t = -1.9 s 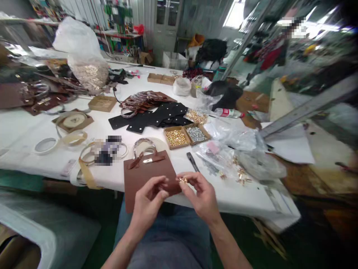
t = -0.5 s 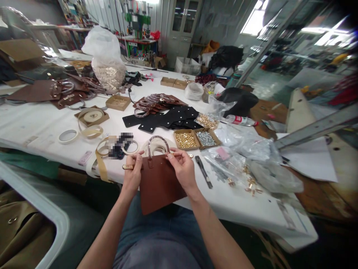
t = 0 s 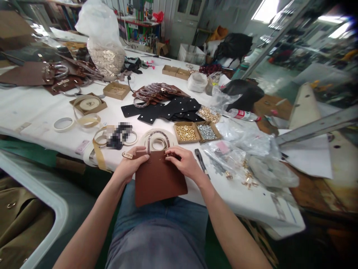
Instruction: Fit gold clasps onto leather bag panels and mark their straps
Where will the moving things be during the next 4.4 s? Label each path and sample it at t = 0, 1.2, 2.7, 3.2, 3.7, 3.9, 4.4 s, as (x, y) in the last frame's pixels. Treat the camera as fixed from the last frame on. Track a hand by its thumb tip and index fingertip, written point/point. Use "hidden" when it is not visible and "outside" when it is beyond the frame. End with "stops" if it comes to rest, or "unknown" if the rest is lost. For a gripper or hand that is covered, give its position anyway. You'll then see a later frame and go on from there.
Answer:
left hand: (150, 155)/(147, 149) (150, 150)/(154, 151) (153, 148)/(156, 145) (151, 148)/(154, 146) (151, 150)/(154, 150) stops

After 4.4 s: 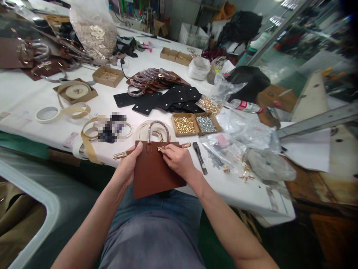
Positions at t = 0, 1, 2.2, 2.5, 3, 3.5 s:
brown leather bag panel with handle: (158, 169) (155, 169) (159, 168) (161, 168) (162, 169) (167, 181)
gold clasp: (160, 149) (158, 149) (161, 151) (166, 154) hidden hidden
left hand: (144, 143)/(148, 143) (142, 145)/(146, 144) (150, 154)/(146, 156) (151, 157)/(149, 158) (152, 189)/(159, 160) (154, 169)/(157, 171)
right hand: (164, 152)/(161, 153) (159, 153)/(161, 158) (169, 151)/(178, 136) (172, 152)/(179, 130) (177, 160)/(185, 159) (173, 173)/(178, 176)

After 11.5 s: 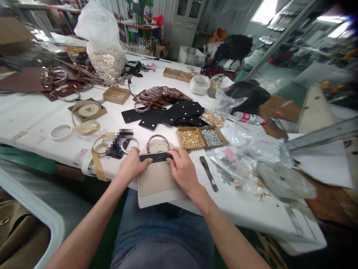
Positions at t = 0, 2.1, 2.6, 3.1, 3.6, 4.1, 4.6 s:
small silver backing plate: hidden hidden hidden (280, 168) (217, 163) (168, 160) (162, 160)
right hand: (170, 160)/(165, 150) (287, 180)/(282, 174) (286, 181)/(283, 180) (297, 171)/(290, 169) (176, 165)/(176, 168) (168, 162)/(162, 156) (163, 157)/(157, 159)

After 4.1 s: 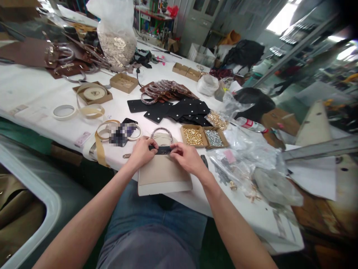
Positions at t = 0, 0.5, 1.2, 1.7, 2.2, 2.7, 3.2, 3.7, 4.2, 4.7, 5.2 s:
small silver backing plate: (171, 153) (165, 153) (165, 152) (163, 152) (163, 153) (162, 153) (163, 152) (164, 153) (164, 153) (164, 153) hidden
flat dark metal hand tool: (205, 161) (205, 161) (205, 161) (205, 161) (205, 161) (205, 161) (205, 161) (209, 162) (184, 146) (172, 145) (166, 146)
right hand: (173, 155)/(168, 148) (167, 150)/(162, 151) (168, 150)/(163, 151) (167, 150)/(162, 151) (171, 153)/(161, 151) (170, 156)/(161, 155) (175, 158)/(168, 149) (205, 160)/(208, 160) (181, 132)/(183, 137) (169, 130)/(174, 146) (163, 131)/(167, 147)

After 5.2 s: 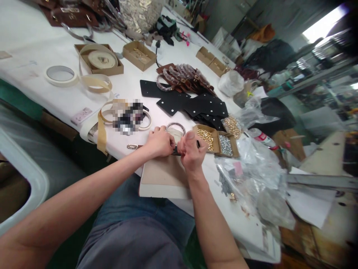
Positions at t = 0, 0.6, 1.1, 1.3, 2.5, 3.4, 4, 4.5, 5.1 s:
flat dark metal hand tool: (186, 149) (194, 149) (189, 149) (190, 149) (188, 152) (184, 140) (181, 144) (178, 152) (181, 150)
left hand: (172, 149)/(173, 147) (171, 148)/(173, 147) (170, 148)/(173, 148) (170, 148)/(173, 148) (169, 148)/(169, 145) (168, 150)/(169, 145) (168, 150)/(169, 146) (166, 152)/(167, 145) (166, 149)/(166, 144)
right hand: (190, 132)/(187, 150) (191, 133)/(191, 149) (191, 129)/(188, 149) (191, 129)/(190, 150) (200, 130)/(195, 152) (189, 106)/(194, 126) (182, 113)/(188, 132) (176, 138)/(179, 156) (194, 129)/(191, 150)

